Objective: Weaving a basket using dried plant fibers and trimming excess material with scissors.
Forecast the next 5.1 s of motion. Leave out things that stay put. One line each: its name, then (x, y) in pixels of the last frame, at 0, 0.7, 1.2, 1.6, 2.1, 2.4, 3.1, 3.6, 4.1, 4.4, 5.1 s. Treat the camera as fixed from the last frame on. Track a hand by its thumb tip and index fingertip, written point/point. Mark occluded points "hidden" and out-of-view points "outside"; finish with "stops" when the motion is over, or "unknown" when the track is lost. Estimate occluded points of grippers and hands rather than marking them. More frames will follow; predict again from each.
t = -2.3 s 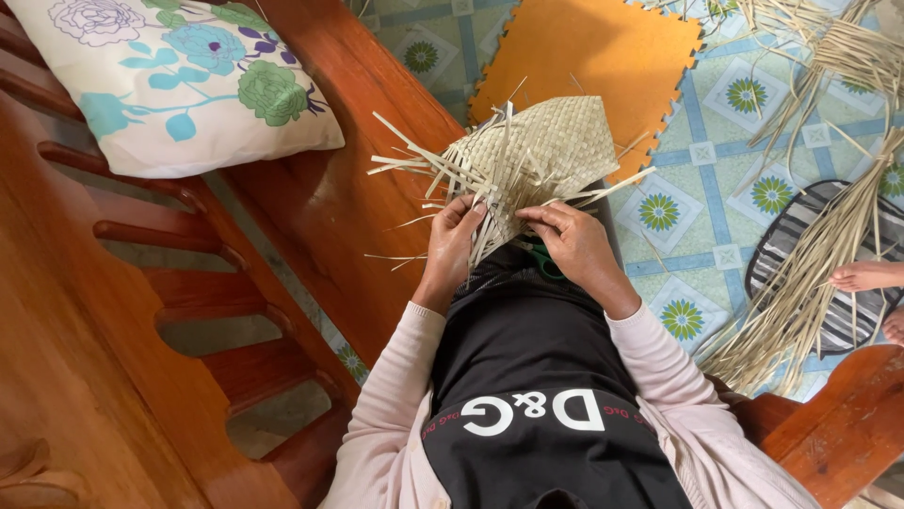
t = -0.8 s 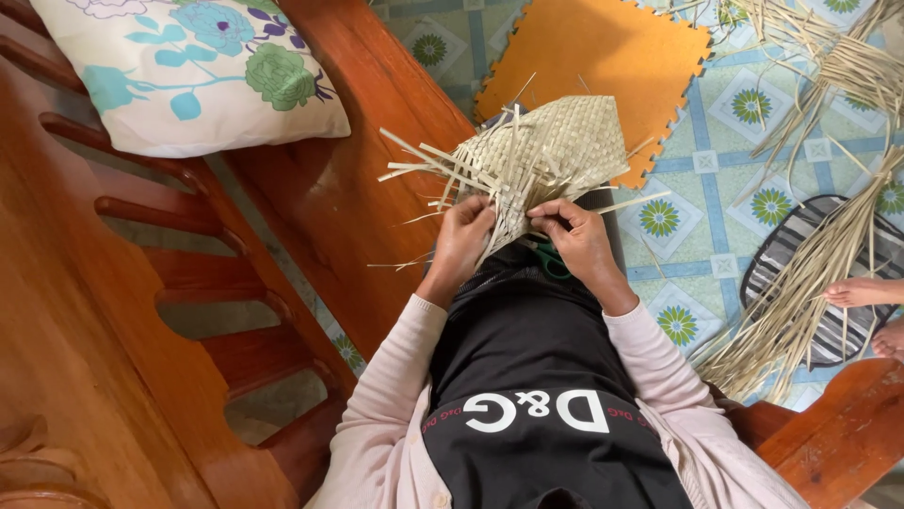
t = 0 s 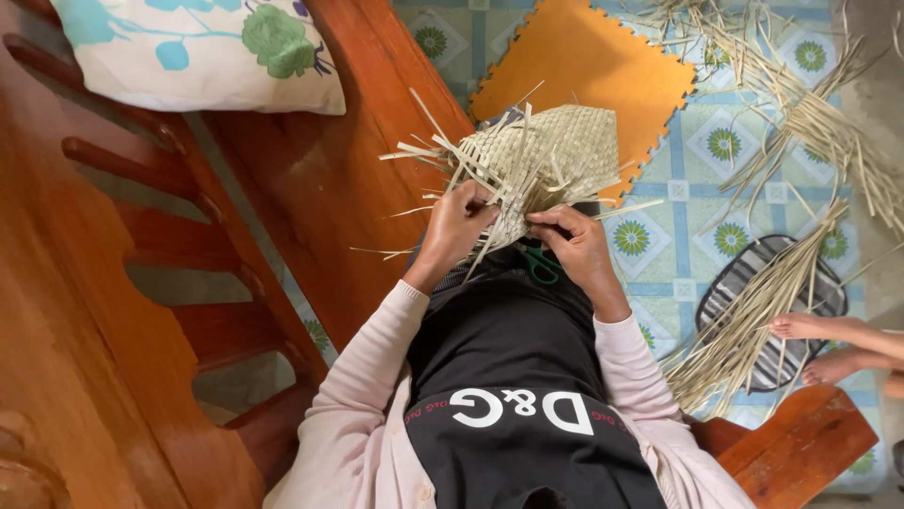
partly woven straw basket: (540, 160) (533, 160) (535, 157) (539, 150) (513, 116) (523, 124) (487, 105) (505, 107) (495, 103) (481, 115) (465, 111)
single dried fiber strip: hidden hidden hidden hidden hidden hidden (799, 162) (799, 162) (799, 162) (799, 162) (807, 209)
left hand: (496, 210)/(491, 199) (494, 207)/(496, 198) (503, 207)/(500, 198) (477, 187)/(476, 183) (455, 144)/(441, 149) (467, 140)/(452, 150) (433, 120)/(425, 122) (452, 118)/(446, 121) (438, 127)/(436, 140) (425, 134)/(423, 156) (413, 124)/(404, 132)
right hand: (530, 226)/(529, 216) (530, 227)/(530, 218) (524, 224)/(528, 214) (602, 344)/(580, 331) outside outside (636, 407)/(628, 407) (691, 405)/(673, 399) (679, 401)/(650, 388) (687, 236)/(693, 231) (665, 240)/(657, 236)

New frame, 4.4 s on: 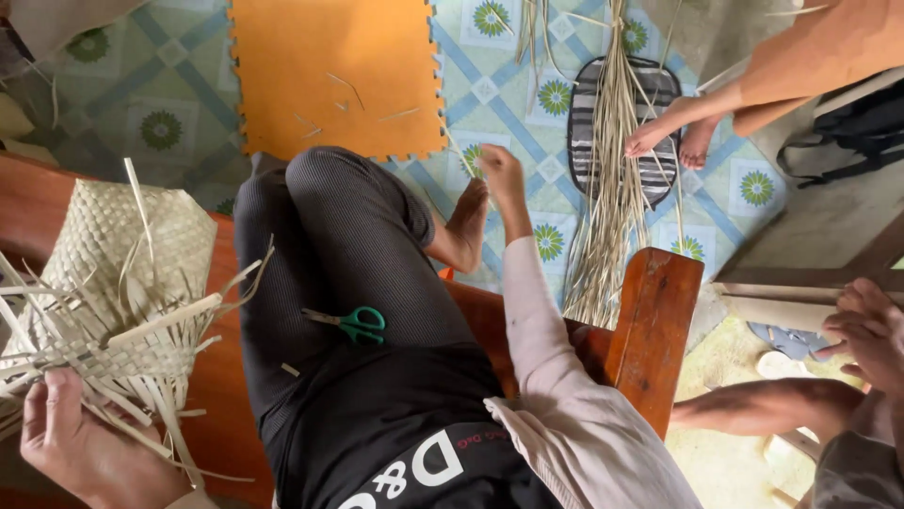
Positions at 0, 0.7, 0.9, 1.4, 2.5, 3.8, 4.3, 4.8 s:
partly woven straw basket: (120, 290) (107, 293) (136, 249) (285, 232) (58, 328) (180, 337) (161, 341) (145, 333)
single dried fiber strip: (458, 148) (483, 130) (472, 152) (446, 213) (296, 100) (187, 349) (210, 364) (213, 341)
left hand: (67, 370)/(82, 396) (47, 369)/(45, 385) (85, 358)/(66, 373) (246, 309)/(252, 325) (112, 384)/(100, 383) (287, 468)/(285, 458) (139, 364)/(181, 371) (166, 362)/(154, 354)
right hand: (472, 163)/(476, 152) (469, 169)/(462, 168) (466, 170)/(455, 167) (463, 257)/(465, 248) (338, 130)/(330, 124) (202, 347)/(182, 341) (228, 357)/(224, 355) (160, 317)/(154, 304)

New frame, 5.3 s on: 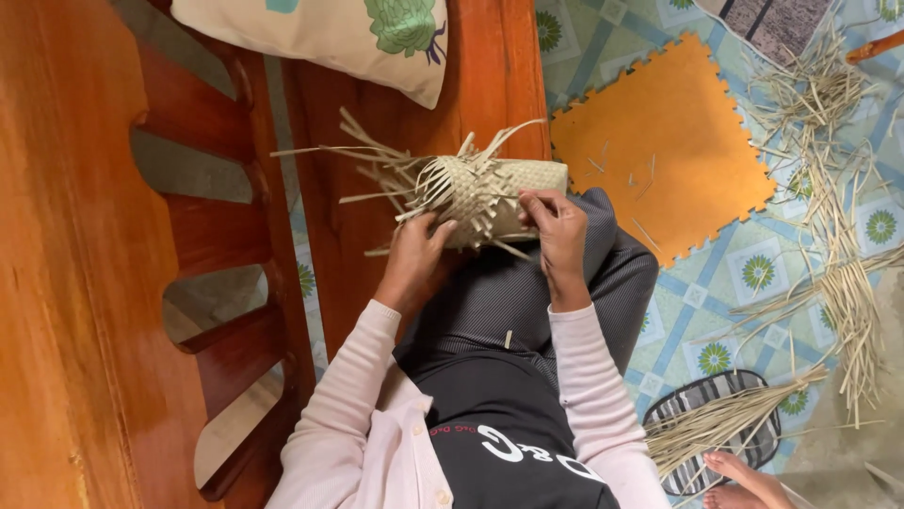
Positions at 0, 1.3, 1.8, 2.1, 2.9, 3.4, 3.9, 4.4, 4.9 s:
partly woven straw basket: (487, 198) (489, 203) (486, 206) (496, 191) (486, 182) (471, 187) (456, 198) (473, 190) (476, 197)
green-handled scissors: hidden (582, 353) (552, 355) stops
single dried fiber strip: (508, 249) (499, 275) (511, 292) (493, 280) hidden hidden hidden hidden hidden
left hand: (456, 223)/(447, 223) (484, 252)/(480, 248) (497, 265)/(495, 263) (484, 255)/(477, 248) (388, 203)/(379, 201) (355, 235)/(345, 235) (375, 266)/(364, 273) (317, 243)/(323, 239) (420, 233)/(420, 245)
right hand: (520, 191)/(525, 187) (585, 332)/(583, 328) (531, 304)/(525, 298) (546, 235)/(563, 216) (520, 226)/(536, 180) (527, 227)/(542, 191) (399, 234)/(386, 231) (415, 235)/(407, 241) (428, 258)/(424, 267)

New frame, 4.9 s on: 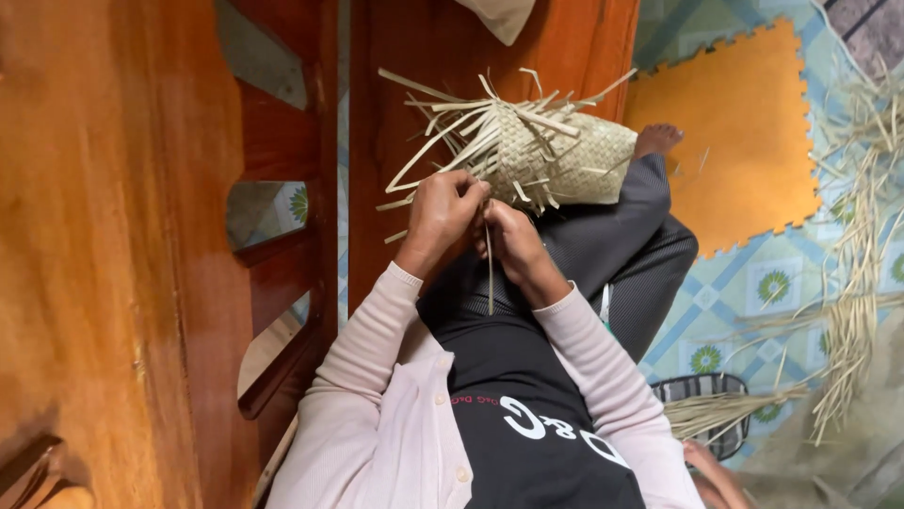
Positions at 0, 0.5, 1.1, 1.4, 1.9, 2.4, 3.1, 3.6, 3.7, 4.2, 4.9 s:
partly woven straw basket: (551, 156) (551, 148) (546, 154) (538, 157) (539, 152) (540, 137) (543, 134) (560, 130) (558, 139) (552, 161) (556, 135)
green-handled scissors: (605, 305) (605, 305) (605, 328) (623, 341) (502, 250) (512, 199) (498, 177) (514, 176) (514, 187) (494, 224) (547, 212)
left hand: (485, 183)/(481, 196) (487, 175)/(486, 182) (460, 189)/(459, 181) (439, 192)/(446, 187) (425, 180)/(432, 171) (422, 192)/(426, 179) (462, 202)/(461, 193) (380, 187)/(365, 153) (382, 179)/(379, 153) (492, 132)/(482, 153) (503, 164)/(505, 161)
right hand: (481, 211)/(475, 220) (533, 295)/(530, 306) (588, 344)/(610, 322) (620, 362)/(630, 336) (492, 269)/(493, 233) (494, 206)/(512, 177) (476, 175)/(496, 164) (491, 170)/(511, 159) (488, 185)/(509, 174) (476, 229)/(490, 209) (521, 210)/(546, 191)

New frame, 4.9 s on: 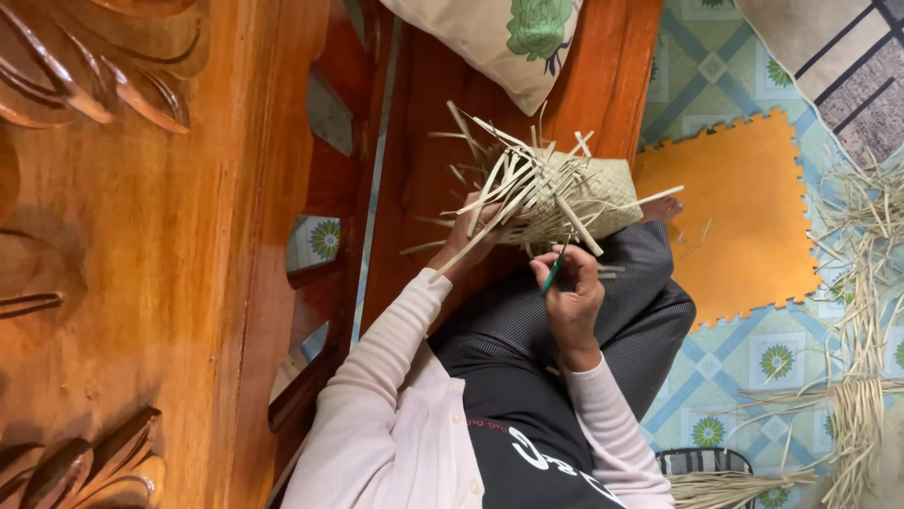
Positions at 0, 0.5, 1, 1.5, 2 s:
partly woven straw basket: (568, 198) (569, 193) (568, 197) (571, 202) (590, 202)
green-handled scissors: (557, 266) (541, 233) (530, 231) (540, 274) (614, 342)
left hand: (518, 219)/(520, 216) (498, 223)/(493, 213) (463, 260)/(466, 260) (448, 242)/(432, 261) (562, 189)/(542, 181)
right hand: (532, 262)/(556, 247) (522, 235)/(545, 218) (511, 236)/(532, 218) (523, 278)/(543, 259) (595, 336)/(622, 327)

